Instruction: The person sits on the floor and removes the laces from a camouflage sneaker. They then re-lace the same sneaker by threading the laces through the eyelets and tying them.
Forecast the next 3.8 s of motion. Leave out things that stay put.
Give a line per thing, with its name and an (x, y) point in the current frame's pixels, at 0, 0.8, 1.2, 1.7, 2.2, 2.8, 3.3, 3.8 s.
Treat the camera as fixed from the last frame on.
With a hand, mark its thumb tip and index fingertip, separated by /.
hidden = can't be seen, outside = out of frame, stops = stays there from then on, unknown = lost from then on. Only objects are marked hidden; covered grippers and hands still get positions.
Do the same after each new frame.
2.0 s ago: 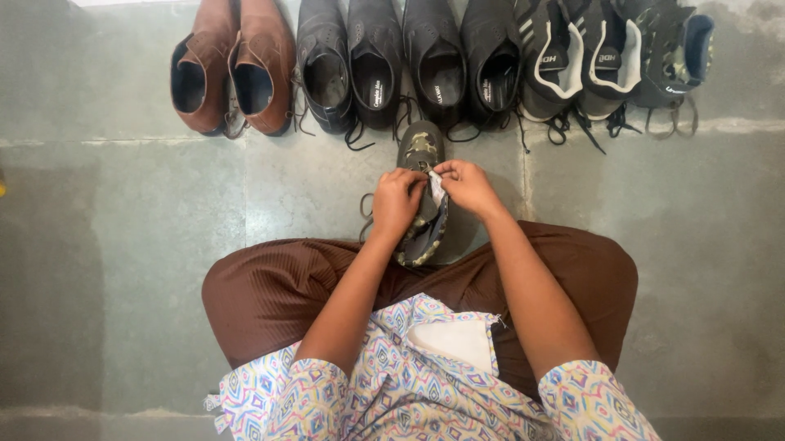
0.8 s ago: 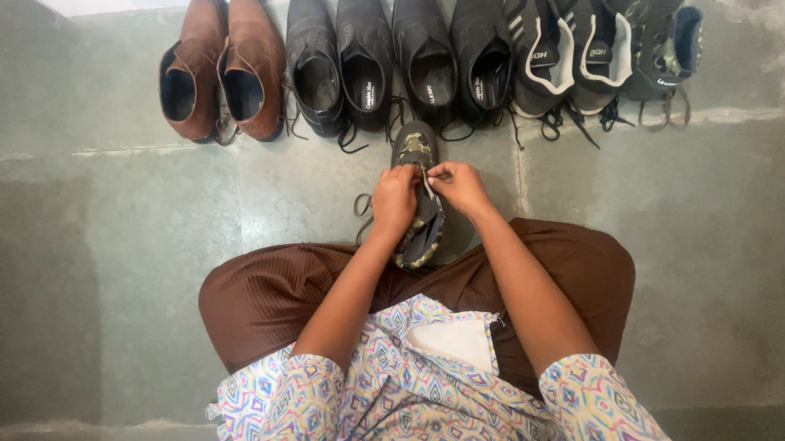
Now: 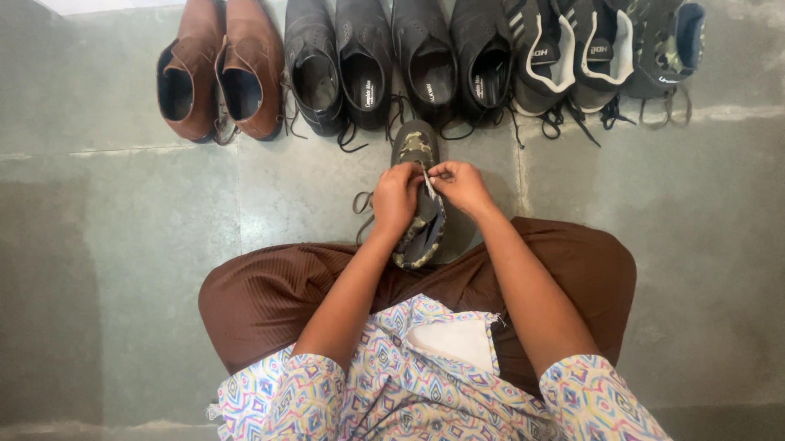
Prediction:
left hand: (419, 176)/(419, 169) (395, 180)/(380, 169) (389, 187)/(388, 176) (386, 186)/(387, 174) (382, 182)/(381, 175) (376, 178)/(376, 174) (390, 185)/(384, 175) (407, 193)/(407, 184)
right hand: (431, 179)/(430, 173) (506, 142)/(505, 139) (627, 131)/(626, 130) (524, 141)/(527, 137) (435, 177)/(434, 171) (493, 165)/(498, 161) (523, 186)/(529, 185) (463, 181)/(462, 163)

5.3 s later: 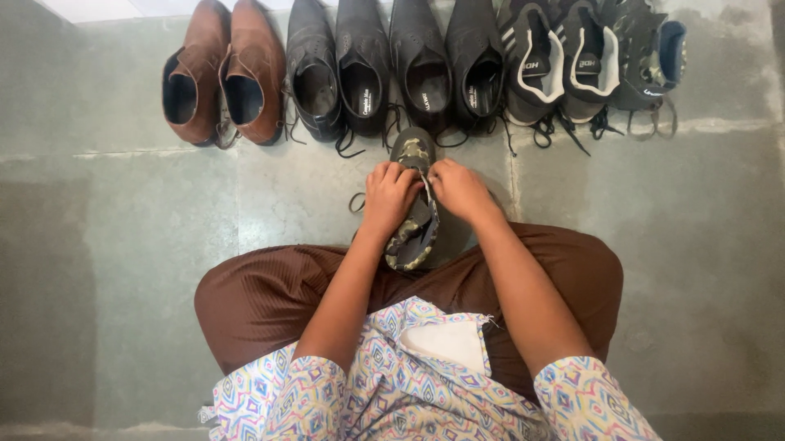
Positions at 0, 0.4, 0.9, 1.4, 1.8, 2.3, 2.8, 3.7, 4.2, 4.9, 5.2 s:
left hand: (421, 185)/(416, 172) (422, 185)/(418, 174) (420, 186)/(420, 179) (425, 189)/(417, 178) (434, 206)/(428, 184) (438, 220)/(423, 193) (434, 217)/(418, 193) (415, 204)/(403, 187) (413, 202)/(402, 185) (418, 207)/(403, 180) (424, 212)/(408, 182)
right hand: (434, 178)/(433, 174) (433, 178)/(431, 172) (432, 181)/(429, 173) (435, 177)/(435, 174) (431, 175)/(434, 175) (437, 179)/(442, 177) (444, 183)/(448, 182) (417, 177)/(422, 174) (421, 173)/(424, 171) (448, 157)/(448, 143) (463, 155)/(463, 134)

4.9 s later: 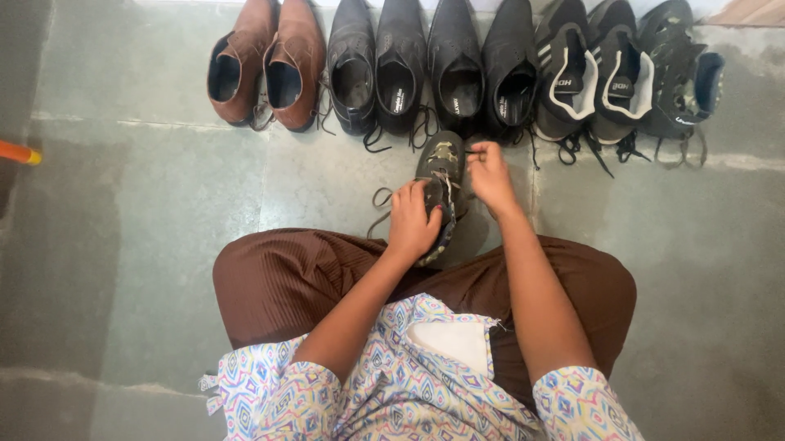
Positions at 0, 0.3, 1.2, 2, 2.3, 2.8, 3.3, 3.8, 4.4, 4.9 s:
left hand: (437, 209)/(425, 180) (443, 214)/(431, 183) (441, 213)/(443, 189) (439, 207)/(439, 190) (440, 192)/(441, 186) (441, 196)/(438, 192) (439, 187)/(441, 181) (450, 184)/(445, 183) (449, 190)/(446, 186) (450, 197)/(447, 185)
right hand: (472, 163)/(474, 149) (488, 162)/(491, 141) (452, 179)/(457, 173) (452, 179)/(455, 179) (454, 179)/(456, 178) (454, 179)/(456, 177) (456, 178)/(460, 178) stops

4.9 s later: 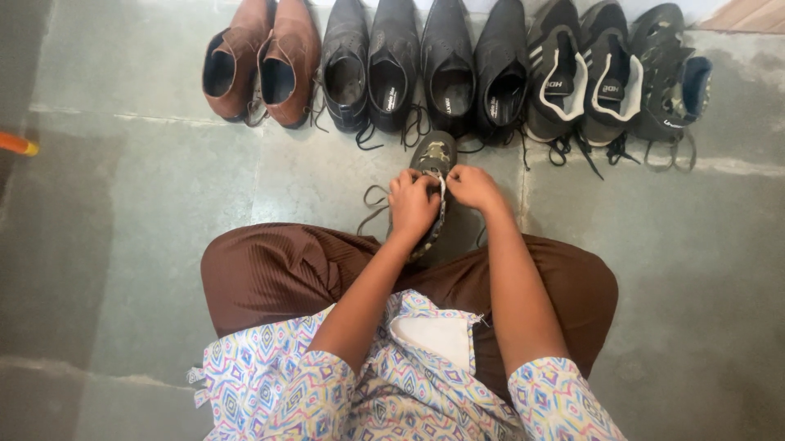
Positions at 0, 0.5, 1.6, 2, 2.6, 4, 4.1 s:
camouflage sneaker: (429, 196) (423, 194) (409, 190) stops
olive-brown shoelace: (437, 175) (426, 172) (418, 171) (423, 173) (418, 176) stops
left hand: (437, 196)/(435, 183) (413, 224)/(408, 204) (417, 221)/(405, 185) (402, 217)/(407, 188) (389, 190)/(397, 183) (401, 199)/(409, 185) (403, 201)/(411, 187)
right hand: (449, 180)/(452, 178) (436, 174)/(440, 156) (453, 160)/(454, 160) (434, 177)/(437, 174) (421, 180)/(426, 179) (418, 186)/(419, 182) (418, 185)/(419, 181)

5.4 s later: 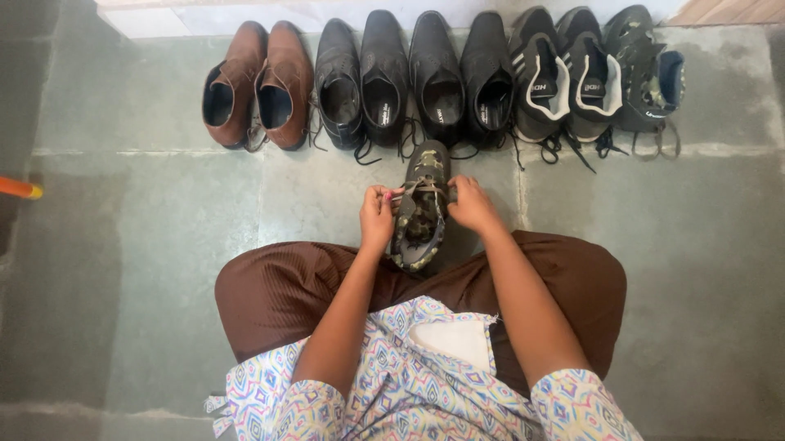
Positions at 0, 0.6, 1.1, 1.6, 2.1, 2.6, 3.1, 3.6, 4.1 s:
left hand: (387, 192)/(389, 193) (362, 198)/(365, 197) (334, 207)/(337, 207) (349, 213)/(348, 212) (401, 202)/(405, 193) (397, 199)/(399, 196) (385, 204)/(386, 205) (388, 204)/(388, 203) (382, 206)/(381, 207)
right hand: (454, 204)/(453, 184) (469, 212)/(473, 206) (521, 167)/(523, 164) (515, 152)/(474, 164) (459, 168)/(458, 180) (476, 163)/(479, 160) (489, 163)/(492, 154) (488, 168)/(489, 156) (493, 152)/(500, 148)

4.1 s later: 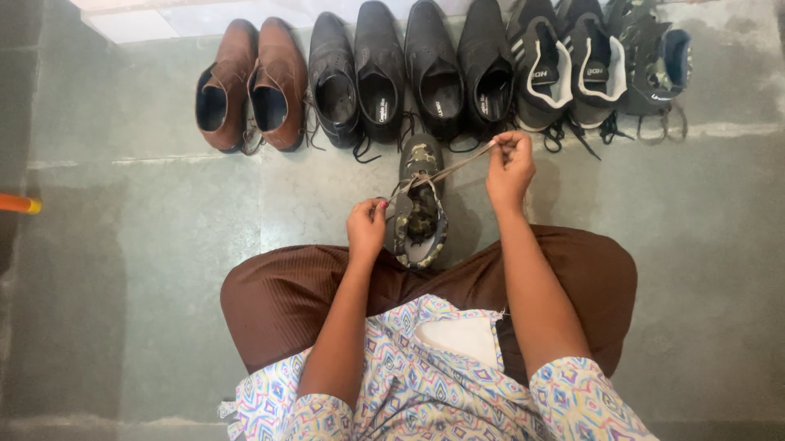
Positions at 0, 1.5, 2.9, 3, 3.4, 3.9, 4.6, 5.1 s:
olive-brown shoelace: (430, 179) (456, 160) (471, 167) (473, 166) (476, 168) (482, 165) (488, 157) (486, 158)
left hand: (383, 203)/(382, 203) (446, 172)/(440, 168) (480, 156)/(478, 149) (480, 155)/(479, 145) (479, 149)/(483, 138) (484, 150)/(485, 143) (490, 174)/(489, 162) (480, 161)/(483, 159)
right hand: (494, 143)/(501, 138) (479, 149)/(484, 140) (487, 151)/(491, 140) (486, 151)/(489, 140) (487, 148)/(484, 147) (496, 150)/(500, 144) (497, 149)/(499, 143) (498, 148)/(489, 141)

